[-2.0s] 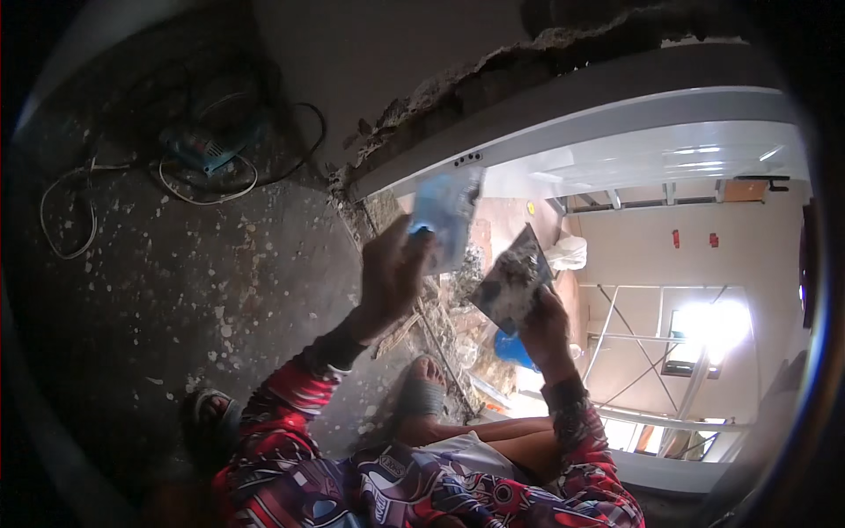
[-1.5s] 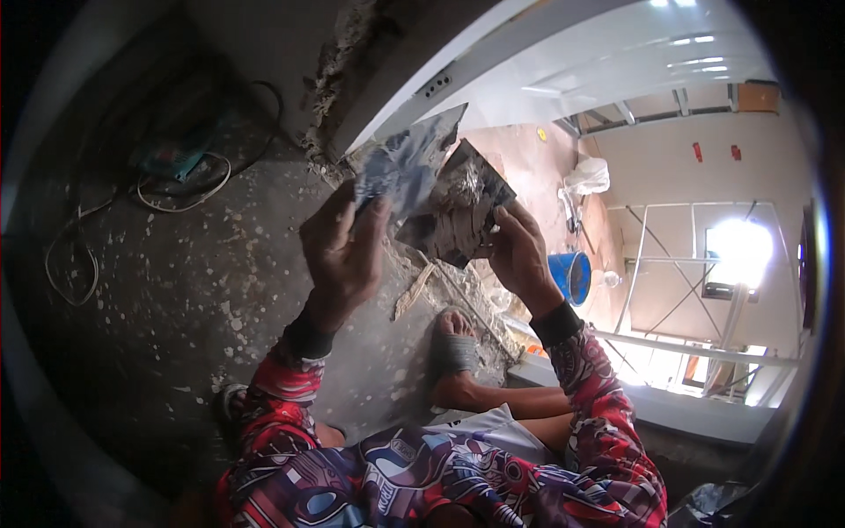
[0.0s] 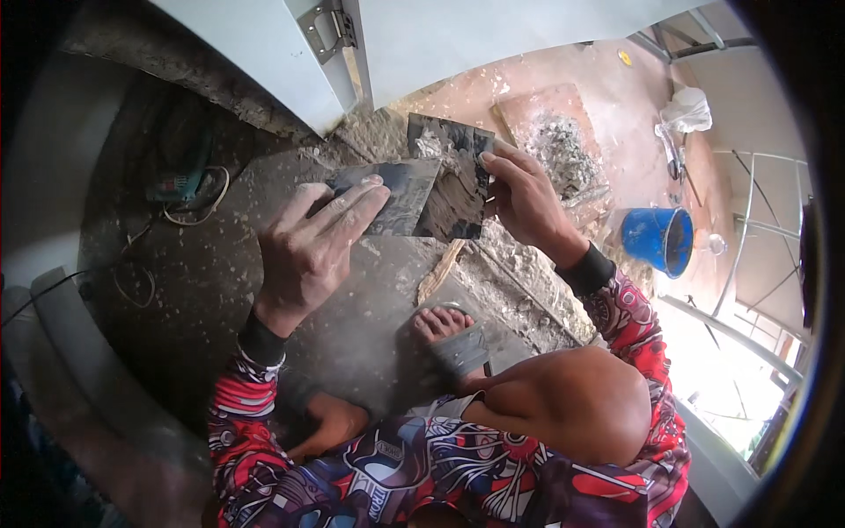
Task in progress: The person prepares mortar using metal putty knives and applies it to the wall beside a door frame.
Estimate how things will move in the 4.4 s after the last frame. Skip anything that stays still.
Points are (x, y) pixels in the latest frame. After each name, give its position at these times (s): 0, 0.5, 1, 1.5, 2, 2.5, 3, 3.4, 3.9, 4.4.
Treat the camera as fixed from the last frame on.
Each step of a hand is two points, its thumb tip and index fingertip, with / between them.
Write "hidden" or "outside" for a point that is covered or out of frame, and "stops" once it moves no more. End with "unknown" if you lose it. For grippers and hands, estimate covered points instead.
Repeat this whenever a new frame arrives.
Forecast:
rectangular metal putty knife: (385, 198) (415, 189) (401, 215) (238, 106) (243, 66) (252, 72) (205, 62) (211, 52) (207, 84) (243, 139)
rectangular metal putty knife: (452, 176) (442, 173) (464, 145) (470, 166) (474, 177) (463, 175) (468, 175) (475, 173) (467, 173) (472, 178)
left hand: (341, 222)/(379, 187) (367, 216)/(398, 187) (373, 217)/(383, 209) (268, 144)/(262, 136) (281, 93)/(247, 67) (303, 108)/(282, 93) (250, 98)/(250, 100) (257, 78)/(248, 66) (245, 127)/(234, 119) (260, 176)/(253, 161)
right hand: (488, 155)/(476, 162) (477, 150)/(458, 156) (499, 137)/(482, 135) (513, 158)/(490, 143) (520, 170)/(496, 154) (503, 162)/(483, 152) (512, 162)/(493, 156) (519, 163)/(501, 153) (511, 164)/(491, 154) (515, 168)/(498, 158)

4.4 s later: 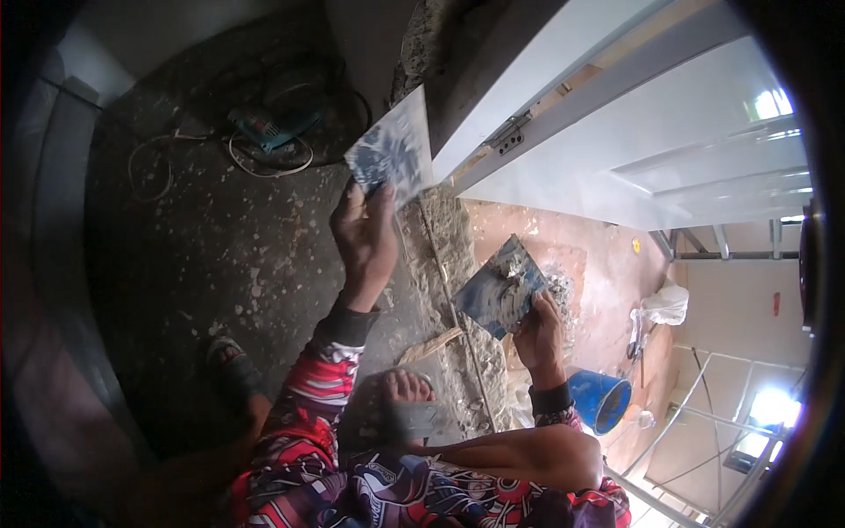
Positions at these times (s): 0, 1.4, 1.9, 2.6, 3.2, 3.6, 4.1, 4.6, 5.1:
rectangular metal putty knife: (393, 152) (463, 67) (417, 121) (464, 265) (457, 287) (466, 260) (514, 280) (465, 252) (441, 259)
rectangular metal putty knife: (502, 286) (502, 287) (496, 290) (506, 273) (522, 268) (501, 291) (512, 279) (516, 277) (500, 286)
left hand: (387, 188)/(385, 172) (443, 77)/(451, 34) (402, 155)/(403, 136) (426, 292)/(429, 289) (447, 295)/(449, 294) (446, 266)/(453, 256) (469, 283)/(505, 261) (414, 250)/(459, 232) (427, 222)/(446, 228)
right hand: (537, 294)/(527, 281) (535, 296)/(531, 291) (530, 301)/(524, 290) (541, 287)/(540, 282) (539, 291)/(531, 291) (499, 339)/(509, 296) (531, 298)/(528, 296) (545, 299)/(541, 295) (530, 293)/(523, 280)

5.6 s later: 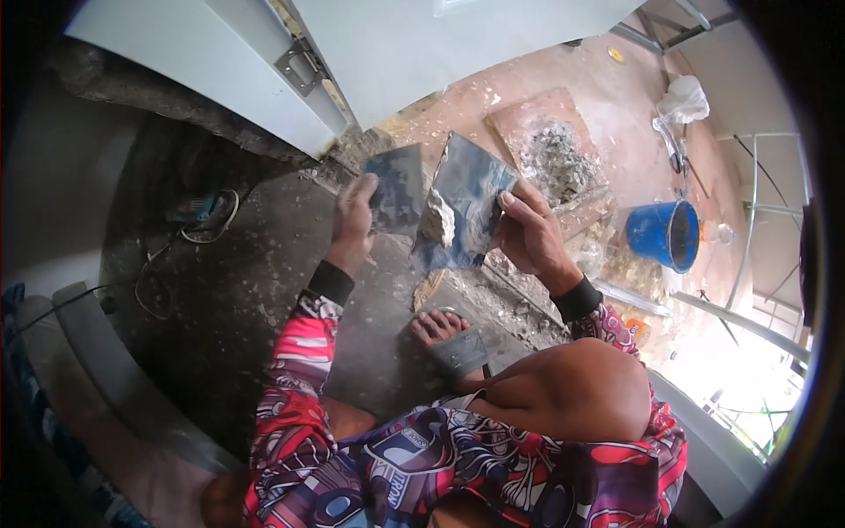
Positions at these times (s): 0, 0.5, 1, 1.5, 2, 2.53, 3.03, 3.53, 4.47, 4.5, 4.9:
rectangular metal putty knife: (395, 189) (402, 228) (400, 212) (284, 182) (163, 118) (139, 74) (143, 42) (163, 61) (287, 185) (294, 190) (328, 188)
rectangular metal putty knife: (462, 203) (475, 153) (451, 208) (465, 206) (486, 196) (485, 199) (483, 202) (484, 202) (478, 200) (475, 201) (492, 201)
left hand: (372, 176)/(383, 175) (395, 245)/(393, 232) (388, 231)/(385, 212) (282, 213)/(280, 191) (191, 156)/(184, 151) (192, 99)/(137, 100) (192, 56)/(133, 38) (223, 93)/(179, 67) (282, 202)/(278, 187) (293, 205)/(289, 190) (326, 196)/(312, 185)
right hand: (505, 192)/(487, 174) (517, 160)/(503, 155) (464, 230)/(449, 194) (494, 200)/(501, 217) (528, 191)/(520, 191) (526, 193)/(519, 194) (521, 195)/(518, 199) (521, 196)/(513, 194) (520, 195)/(515, 198) (521, 194)/(516, 199) (535, 200)/(529, 200)

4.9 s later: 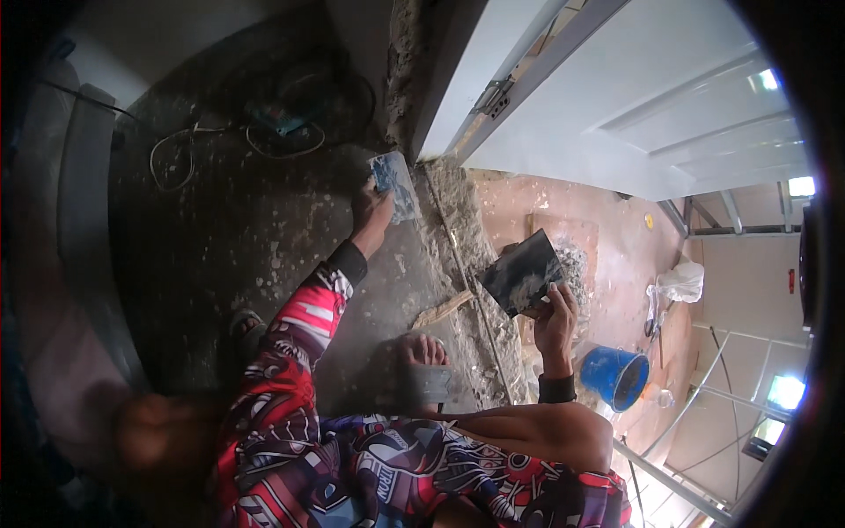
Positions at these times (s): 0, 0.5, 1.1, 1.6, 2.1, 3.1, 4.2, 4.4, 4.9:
rectangular metal putty knife: (393, 187) (401, 185) (402, 171) (410, 115) (419, 49) (401, 41) (433, 245) (443, 186) (457, 204)
rectangular metal putty knife: (523, 273) (522, 275) (517, 275) (513, 265) (510, 262) (518, 263) (518, 211) (513, 241) (533, 242)
left hand: (389, 192)/(380, 176) (396, 183)/(391, 171) (398, 175)/(398, 157) (400, 114)/(404, 92) (409, 57)/(411, 22) (376, 74)/(388, 50) (426, 249)/(414, 254) (427, 209)/(415, 222) (443, 231)/(423, 242)
right hand: (555, 288)/(550, 286) (553, 288)/(549, 285) (549, 284)/(543, 283) (543, 277)/(538, 280) (541, 273)/(533, 267) (551, 275)/(546, 270) (554, 233)/(550, 224) (546, 250)/(541, 253) (561, 258)/(557, 260)

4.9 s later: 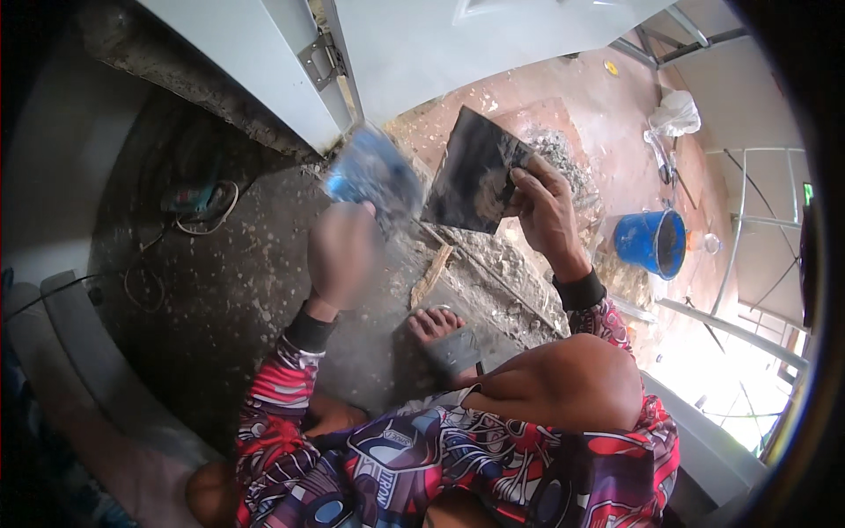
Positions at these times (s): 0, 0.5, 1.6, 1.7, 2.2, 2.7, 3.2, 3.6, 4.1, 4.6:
rectangular metal putty knife: (375, 178) (462, 194) (441, 200) (444, 192) (430, 197) (424, 197) (429, 173) (444, 172) (451, 162) (460, 206)
rectangular metal putty knife: (475, 172) (491, 241) (478, 192) (482, 194) (494, 193) (505, 184) (492, 191) (493, 208) (515, 194) (512, 175)
left hand: (375, 214)/(364, 234) (409, 210)/(441, 170) (431, 175)/(455, 176) (439, 170)/(466, 170) (433, 176)/(441, 195) (430, 188)/(429, 206) (415, 169)/(431, 178) (430, 165)/(443, 171) (436, 176)/(438, 186) (458, 225)/(452, 227)
right hand: (516, 173)/(513, 177) (493, 209)/(467, 191) (508, 187)/(507, 186) (514, 190)/(513, 190) (524, 190)/(523, 192) (540, 182)/(531, 181) (527, 192)/(517, 188) (523, 204)/(515, 190) (542, 193)/(535, 195) (542, 171)/(532, 160)

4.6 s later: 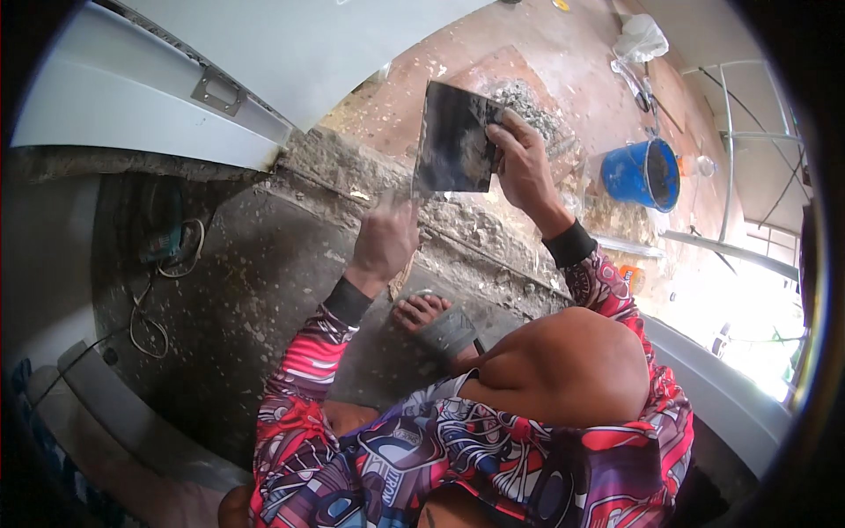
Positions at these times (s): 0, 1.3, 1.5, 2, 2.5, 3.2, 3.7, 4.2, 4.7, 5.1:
rectangular metal putty knife: (412, 185) (384, 157) (352, 125) (393, 200) (375, 138) (455, 206) (485, 152) (498, 133) (503, 117) (479, 106)
rectangular metal putty knife: (458, 139) (432, 158) (449, 175) (450, 148) (427, 224) (498, 171) (529, 210) (546, 162) (540, 166) (575, 165)
left hand: (414, 206)/(409, 209) (364, 172)/(364, 161) (336, 152)/(338, 136) (381, 213)/(382, 202) (354, 159)/(354, 155) (438, 209)/(442, 194) (466, 161)/(469, 150) (489, 129)/(492, 121) (496, 111)/(498, 105) (474, 104)/(478, 95)
right hand: (491, 126)/(477, 117) (466, 197)/(446, 163) (473, 179)/(460, 161) (485, 154)/(475, 156) (458, 216)/(452, 206) (487, 165)/(464, 169) (521, 206)/(518, 208) (535, 166)/(538, 177) (552, 165)/(547, 163) (590, 176)/(585, 172)

